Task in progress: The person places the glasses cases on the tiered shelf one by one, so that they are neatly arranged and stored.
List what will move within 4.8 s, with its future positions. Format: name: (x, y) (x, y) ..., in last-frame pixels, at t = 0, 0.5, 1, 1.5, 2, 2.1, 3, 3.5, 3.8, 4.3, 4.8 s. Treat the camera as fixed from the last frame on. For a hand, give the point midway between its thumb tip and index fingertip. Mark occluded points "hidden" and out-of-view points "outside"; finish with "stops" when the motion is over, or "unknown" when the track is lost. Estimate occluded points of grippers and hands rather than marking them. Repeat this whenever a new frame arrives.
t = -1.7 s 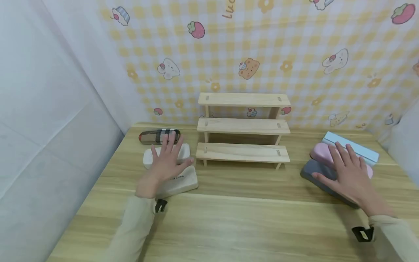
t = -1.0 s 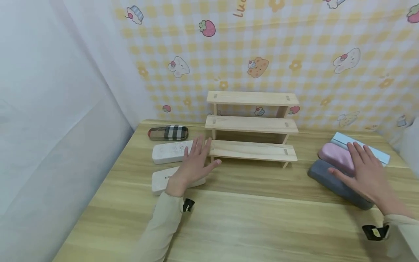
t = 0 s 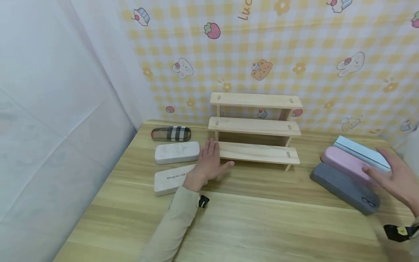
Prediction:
light blue glasses case: (362, 153) (362, 153) (362, 153) (362, 153) (362, 153) (362, 153) (362, 153) (363, 152) (365, 151) (372, 144) (369, 133)
right hand: (373, 157) (394, 160) (398, 160) (396, 159) (393, 160) (391, 160) (383, 161) (384, 160) (381, 157) (387, 152) (384, 140)

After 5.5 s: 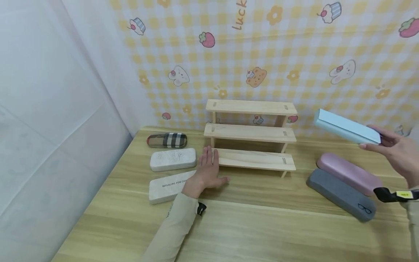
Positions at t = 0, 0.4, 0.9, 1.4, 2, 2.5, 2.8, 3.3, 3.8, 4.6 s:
light blue glasses case: (348, 127) (338, 123) (327, 116) (306, 111) (281, 106) (258, 101) (251, 98) (242, 97) (233, 97) (230, 101)
right hand: (366, 134) (357, 128) (345, 121) (323, 116) (298, 108) (274, 100) (266, 98) (255, 96) (247, 96) (242, 99)

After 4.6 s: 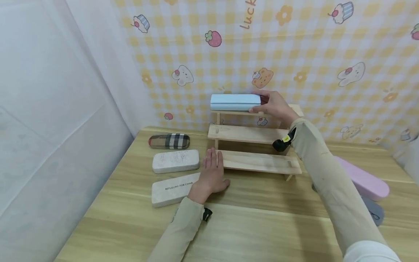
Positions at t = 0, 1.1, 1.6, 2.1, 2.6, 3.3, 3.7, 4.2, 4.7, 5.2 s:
pink glasses case: (360, 177) (360, 177) (360, 177) (360, 177) (360, 177) (360, 177) (360, 177) (360, 177) (360, 177) (379, 191)
right hand: (248, 100) (247, 103) (259, 98) (305, 100) (347, 123) (384, 152) (386, 167) (385, 178) (374, 179) (371, 179)

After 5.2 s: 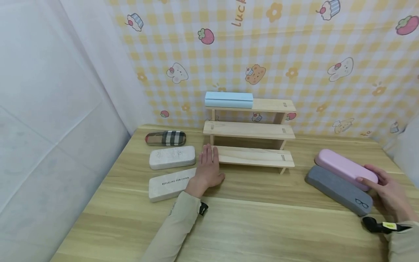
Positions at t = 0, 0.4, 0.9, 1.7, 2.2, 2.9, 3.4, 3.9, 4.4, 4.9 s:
pink glasses case: (346, 169) (347, 169) (347, 169) (354, 167) (361, 164) (353, 143) (343, 124) (323, 116) (315, 109) (308, 105)
right hand: (361, 171) (359, 171) (357, 172) (365, 173) (372, 170) (364, 146) (354, 127) (335, 117) (326, 111) (320, 107)

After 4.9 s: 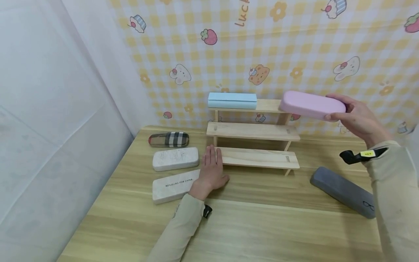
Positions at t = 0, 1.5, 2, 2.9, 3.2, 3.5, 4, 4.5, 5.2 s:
pink glasses case: (313, 106) (287, 101) stops
right hand: (326, 107) (296, 100) (294, 99) (293, 98) (294, 98) (300, 97) (348, 122) (383, 164) (379, 191)

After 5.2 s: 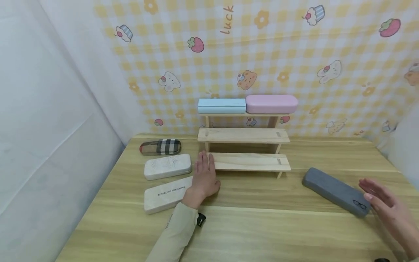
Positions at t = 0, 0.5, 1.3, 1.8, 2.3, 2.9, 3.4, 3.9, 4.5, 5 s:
dark gray glasses case: (336, 191) (336, 191) (339, 193) (341, 194) (340, 194) (337, 189) (332, 185) (325, 175) (305, 156) (288, 146)
right hand: (366, 188) (357, 193) (351, 193) (351, 193) (350, 190) (350, 188) (350, 184) (342, 173) (324, 157) (309, 148)

